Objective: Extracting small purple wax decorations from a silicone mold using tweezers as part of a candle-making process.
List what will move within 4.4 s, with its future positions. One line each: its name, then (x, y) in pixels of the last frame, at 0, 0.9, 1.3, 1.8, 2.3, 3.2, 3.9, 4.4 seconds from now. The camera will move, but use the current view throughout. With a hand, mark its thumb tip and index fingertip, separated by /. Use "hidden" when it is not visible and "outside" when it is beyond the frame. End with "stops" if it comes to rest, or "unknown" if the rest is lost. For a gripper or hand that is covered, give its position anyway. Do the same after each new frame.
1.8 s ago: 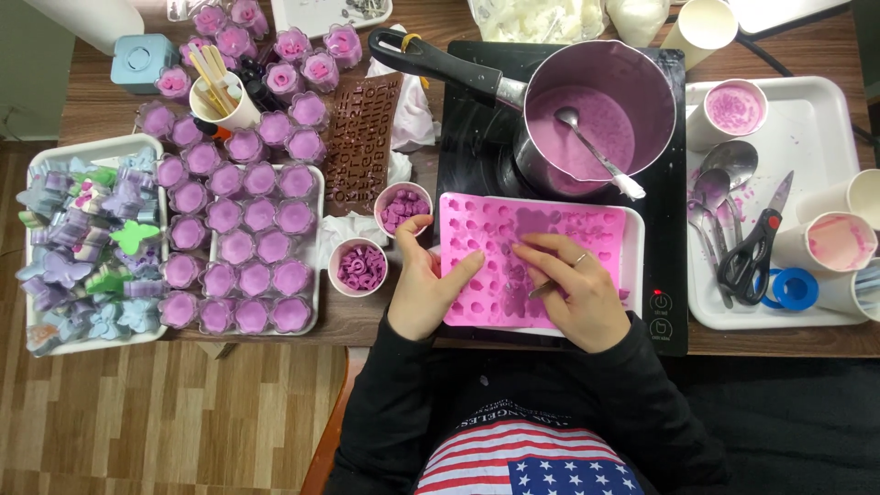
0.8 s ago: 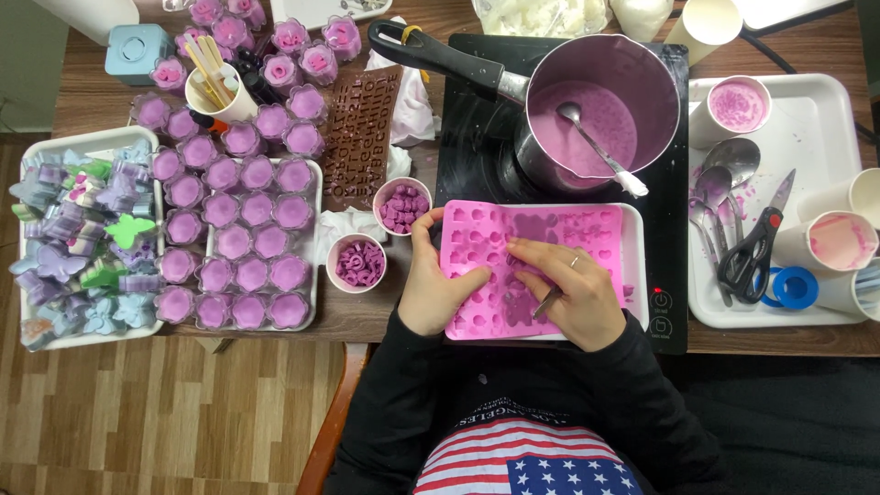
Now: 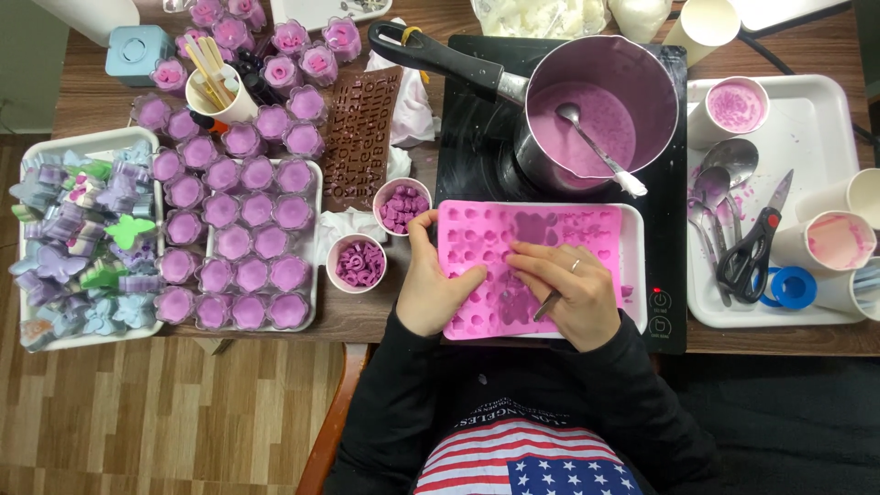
metal tweezers: (546, 304) (583, 324) (582, 303) (601, 295) (571, 315) (561, 312) stops
small purple wax decoration: (509, 254) (530, 269) (477, 256) (400, 198) hidden hidden hidden hidden
left hand: (482, 269)/(448, 216) (526, 295)/(525, 264) (484, 269)/(468, 247) (410, 217)/(397, 192) (458, 318)/(437, 313) (502, 285)/(468, 266) (499, 283)/(453, 259) (494, 285)/(437, 258)
right hand: (515, 274)/(513, 256) (530, 279)/(536, 268) (535, 265)/(545, 249) (555, 259)/(564, 245) (529, 294)/(527, 271) (517, 295)/(512, 260) (516, 291)/(515, 256) (513, 290)/(520, 264)

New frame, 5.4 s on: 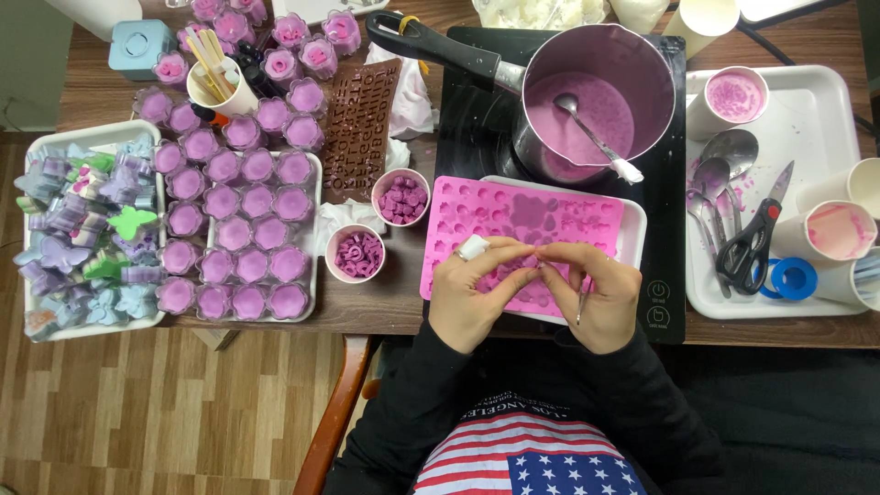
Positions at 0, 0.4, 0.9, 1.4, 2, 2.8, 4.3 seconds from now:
metal tweezers: (582, 300) (578, 295) (570, 271) (562, 269) (600, 252) (590, 248) (586, 248)
small purple wax decoration: (533, 260) (529, 260) (518, 261) (519, 255) (510, 249) (521, 256) (524, 259)
left hand: (534, 274)/(528, 247) (530, 272)/(527, 251) (523, 273)/(513, 240) (517, 271)/(515, 248) (510, 268)/(504, 236) (513, 268)/(516, 244) (517, 270)/(521, 249)
right hand: (543, 264)/(547, 249) (538, 265)/(545, 251) (536, 267)/(534, 254) (545, 261)/(525, 242) (562, 241)/(540, 234) (563, 255)/(563, 241) (565, 252)/(561, 236)

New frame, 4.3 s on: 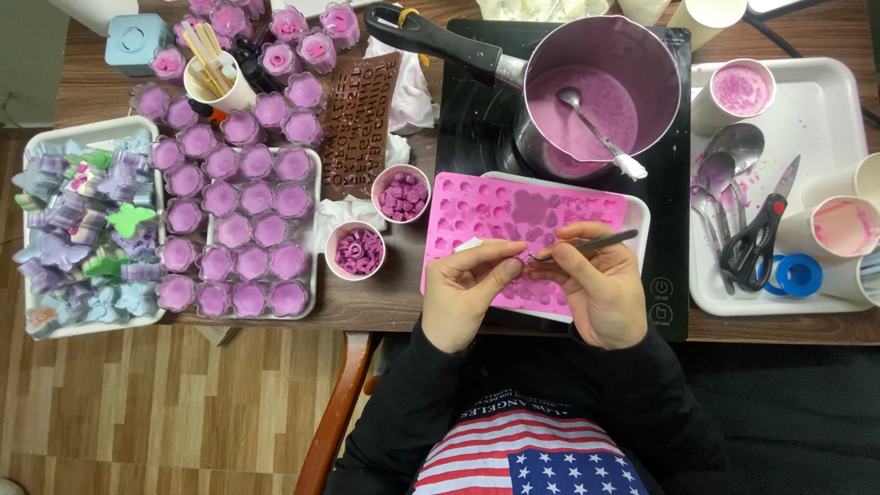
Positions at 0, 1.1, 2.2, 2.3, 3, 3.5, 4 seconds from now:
left hand: (517, 269)/(521, 247) (518, 270)/(511, 225) (517, 273)/(480, 211) (516, 272)/(481, 211) (518, 274)/(489, 211) (505, 261)/(508, 229) (512, 265)/(519, 247)

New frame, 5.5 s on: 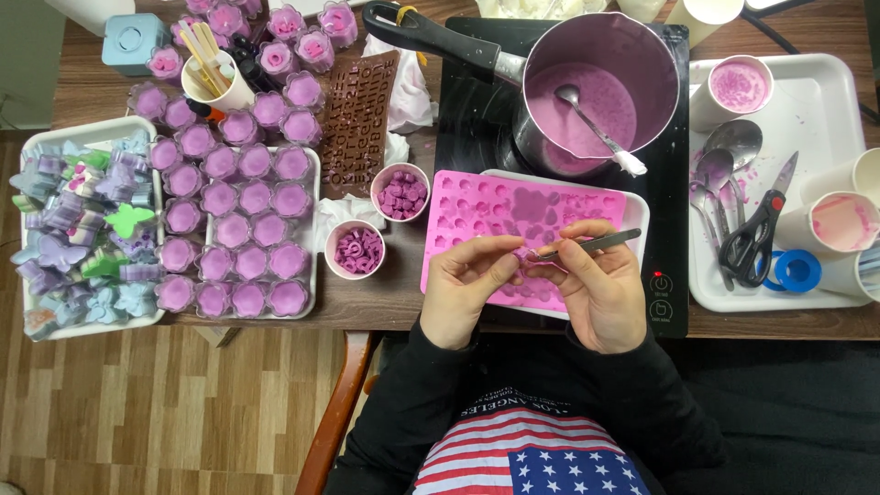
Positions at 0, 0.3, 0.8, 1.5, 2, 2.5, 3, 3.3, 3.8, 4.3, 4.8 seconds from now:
metal tweezers: (587, 245) (587, 245) (588, 245) (591, 242) (588, 245) (602, 237) (606, 239) (614, 237) (583, 240) (566, 273) (565, 297)
small purple wax decoration: (524, 254) (522, 253) (524, 254) (524, 252) (523, 254) (503, 252) (398, 187) hidden hidden hidden hidden
left hand: (513, 264)/(517, 242) (512, 261)/(519, 242) (514, 263)/(520, 244) (513, 261)/(519, 240) (509, 260)/(516, 242) (496, 259)/(501, 237) (405, 197)/(389, 181) (404, 207)/(394, 197) (458, 277)/(452, 270) (488, 279)/(457, 251) (491, 277)/(463, 253)
right hand: (572, 246)/(568, 232) (569, 246)/(567, 232) (567, 245)/(567, 229) (570, 243)/(570, 227) (568, 247)/(568, 231) (584, 237)/(584, 225) (579, 243)/(580, 230) (584, 242)/(586, 227) (548, 248)/(544, 231) (542, 265)/(526, 261) (519, 285)/(511, 262)

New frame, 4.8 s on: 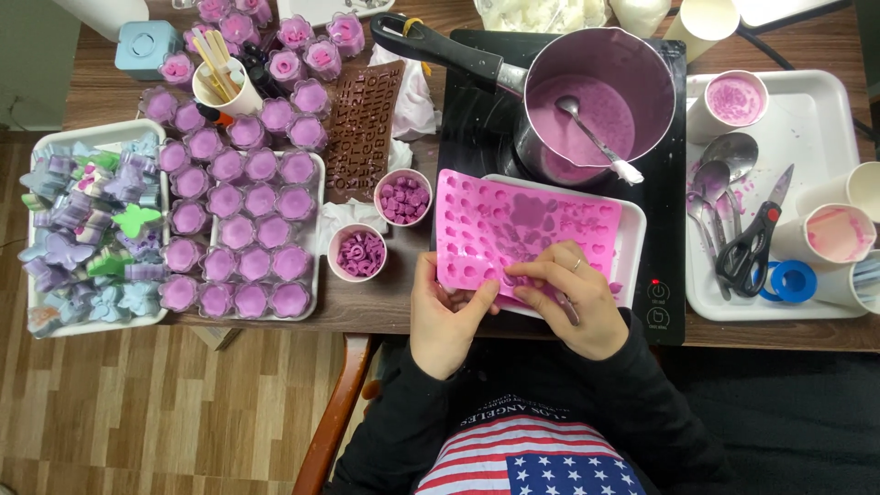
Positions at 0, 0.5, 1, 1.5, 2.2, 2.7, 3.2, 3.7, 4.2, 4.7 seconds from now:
metal tweezers: (567, 305) (562, 297) (563, 294) (557, 290) (600, 283) (598, 281) (587, 265) (607, 245) (598, 246) (597, 245)
small purple wax decoration: hidden hidden (510, 280) (513, 273) (536, 260) (522, 257) (514, 257) (523, 257) (528, 264) (528, 267)
left hand: (494, 284)/(466, 261) (493, 284)/(471, 259) (500, 288)/(479, 267) (496, 295)/(468, 279) (539, 284)/(527, 249) (523, 272)/(519, 253) (516, 270)/(511, 255) (519, 273)/(514, 256) (524, 276)/(522, 261) (524, 276)/(524, 261)
right hand: (521, 293)/(514, 269) (521, 300)/(511, 270) (519, 296)/(514, 276) (519, 283)/(518, 269) (545, 266)/(545, 258) (546, 266)/(538, 257) (558, 257)/(564, 236) (580, 250)/(582, 232) (573, 254)/(575, 237) (575, 252)/(574, 237)

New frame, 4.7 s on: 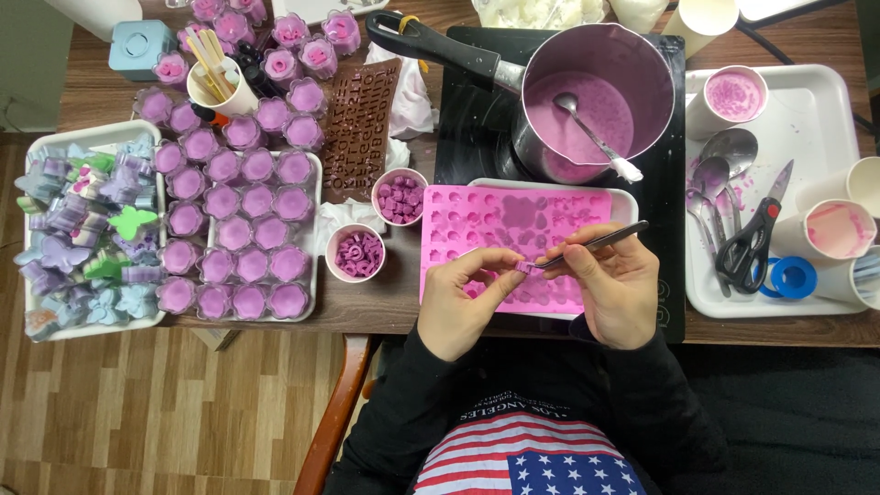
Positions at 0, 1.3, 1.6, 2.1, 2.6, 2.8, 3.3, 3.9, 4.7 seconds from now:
metal tweezers: (594, 245) (588, 241) (592, 240) (604, 236) (597, 242) (599, 242) (603, 239) (554, 261) (560, 279)
small purple wax decoration: (525, 267) (528, 268) (521, 264) (504, 261) (458, 238) (398, 204) hidden hidden hidden
left hand: (522, 276)/(522, 261) (524, 280)/(521, 263) (522, 278)/(516, 260) (510, 279)/(506, 251) (464, 256)/(465, 231) (403, 216)/(394, 198) (421, 238)/(413, 226) (461, 259)/(450, 258) (463, 259)/(462, 253)
right hand: (572, 252)/(571, 236) (574, 245)/(570, 233) (578, 244)/(575, 233) (591, 239)/(588, 228) (581, 244)/(578, 233) (583, 246)/(580, 235) (584, 248)/(582, 233) (549, 269)/(531, 255) (516, 286)/(516, 254)

